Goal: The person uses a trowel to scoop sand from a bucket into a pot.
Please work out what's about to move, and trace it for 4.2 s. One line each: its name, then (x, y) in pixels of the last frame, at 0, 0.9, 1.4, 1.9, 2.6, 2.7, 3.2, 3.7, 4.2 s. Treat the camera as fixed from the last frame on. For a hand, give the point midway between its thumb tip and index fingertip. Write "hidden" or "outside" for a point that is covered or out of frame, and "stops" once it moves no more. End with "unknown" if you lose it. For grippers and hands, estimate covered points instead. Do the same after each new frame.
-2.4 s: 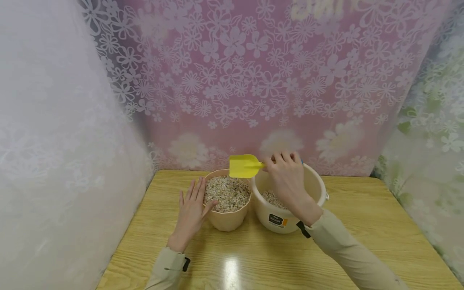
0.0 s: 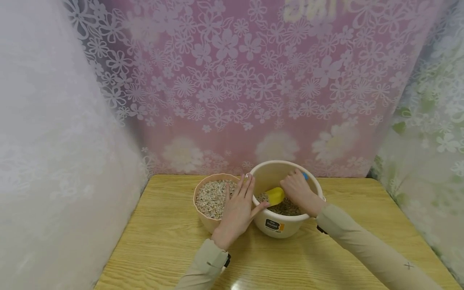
yellow trowel with blue handle: (276, 195) (274, 196) (283, 184) (284, 183) (266, 180) (258, 181) (237, 190) (232, 184) (237, 189)
right hand: (293, 186) (287, 193) (299, 186) (303, 186) (285, 182) (277, 183) (255, 190) (251, 179) (256, 173)

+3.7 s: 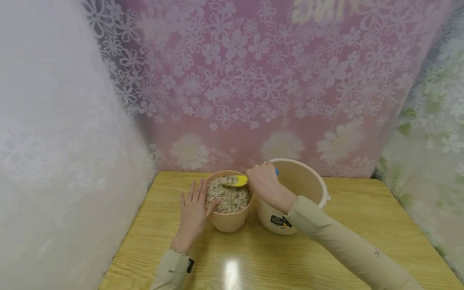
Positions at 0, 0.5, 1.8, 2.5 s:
yellow trowel with blue handle: (239, 180) (245, 185) (252, 171) (287, 173)
right hand: (257, 176) (263, 170) (269, 171) (306, 176)

